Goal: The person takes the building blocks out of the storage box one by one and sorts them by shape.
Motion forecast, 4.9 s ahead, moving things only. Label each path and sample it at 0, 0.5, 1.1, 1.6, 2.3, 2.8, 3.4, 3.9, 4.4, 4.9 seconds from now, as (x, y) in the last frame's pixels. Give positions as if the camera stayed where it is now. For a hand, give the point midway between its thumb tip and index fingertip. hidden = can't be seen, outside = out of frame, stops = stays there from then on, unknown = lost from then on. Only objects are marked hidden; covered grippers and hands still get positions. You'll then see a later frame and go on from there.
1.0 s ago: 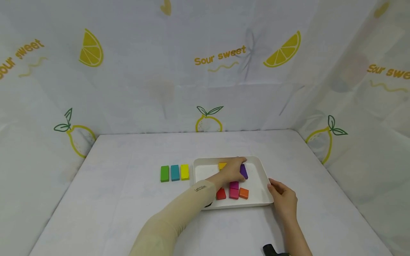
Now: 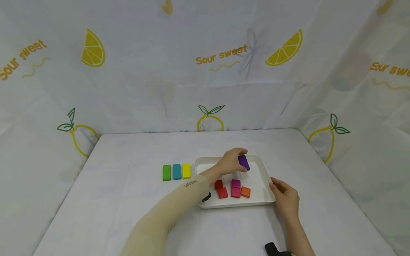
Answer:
purple rectangular block: (243, 163) (220, 150) (174, 150) (157, 164) (156, 172) stops
left hand: (253, 162) (228, 148) (181, 149) (164, 162) (163, 170) (164, 171) (164, 172) (165, 169) (183, 164) (213, 161)

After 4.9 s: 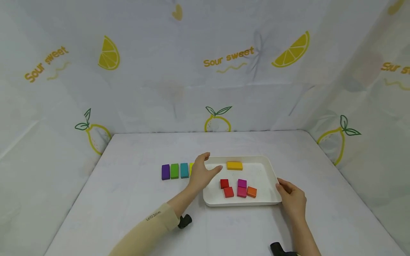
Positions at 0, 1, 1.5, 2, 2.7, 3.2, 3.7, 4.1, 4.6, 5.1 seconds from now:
left hand: (220, 160) (239, 163) (237, 160) (238, 159) (237, 162) stops

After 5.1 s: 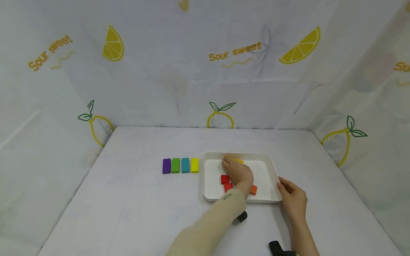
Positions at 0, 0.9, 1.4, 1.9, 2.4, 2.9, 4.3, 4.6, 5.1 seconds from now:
orange-yellow rectangular block: (238, 161) (241, 153) (232, 154) (195, 156) (162, 156) (157, 166) stops
left hand: (238, 162) (246, 152) (238, 153) (200, 156) (165, 155) (160, 164) (161, 165) (165, 158) (190, 154)

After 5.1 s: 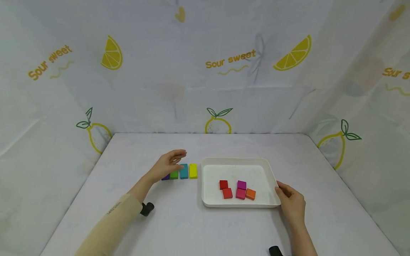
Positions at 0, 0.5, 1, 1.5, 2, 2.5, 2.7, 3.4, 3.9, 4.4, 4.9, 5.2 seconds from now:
dark red square block: (224, 184) (224, 184) (224, 184) (224, 184) (223, 184) (223, 184) (223, 183) (222, 178) (199, 172) (193, 181) (194, 185) (194, 186)
left hand: (189, 159) (223, 170) (231, 176) (234, 180) (232, 183) (232, 184) (233, 182) (231, 176) (207, 170) (201, 180) (201, 185) (202, 186)

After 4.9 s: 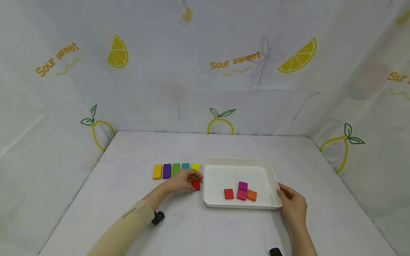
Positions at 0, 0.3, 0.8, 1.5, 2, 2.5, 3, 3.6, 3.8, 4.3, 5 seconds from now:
bright red square block: (229, 193) (229, 193) (229, 193) (229, 193) (229, 193) (229, 193) (230, 194) (230, 193) (229, 193) (229, 187) (198, 177)
left hand: (203, 184) (204, 185) (203, 186) (204, 181) (228, 180) (242, 187) (240, 193) (239, 193) (239, 193) (239, 186) (207, 175)

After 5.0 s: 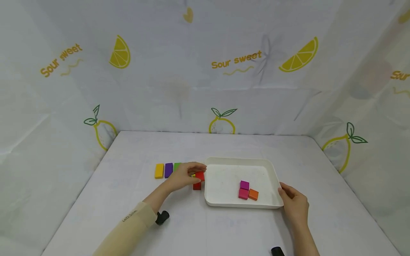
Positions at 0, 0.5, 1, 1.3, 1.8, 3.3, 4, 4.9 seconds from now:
bright red square block: (200, 176) (187, 181) (187, 183) stops
left hand: (208, 175) (196, 180) (196, 181) (196, 182) (196, 184) (239, 177) (252, 180) (256, 183)

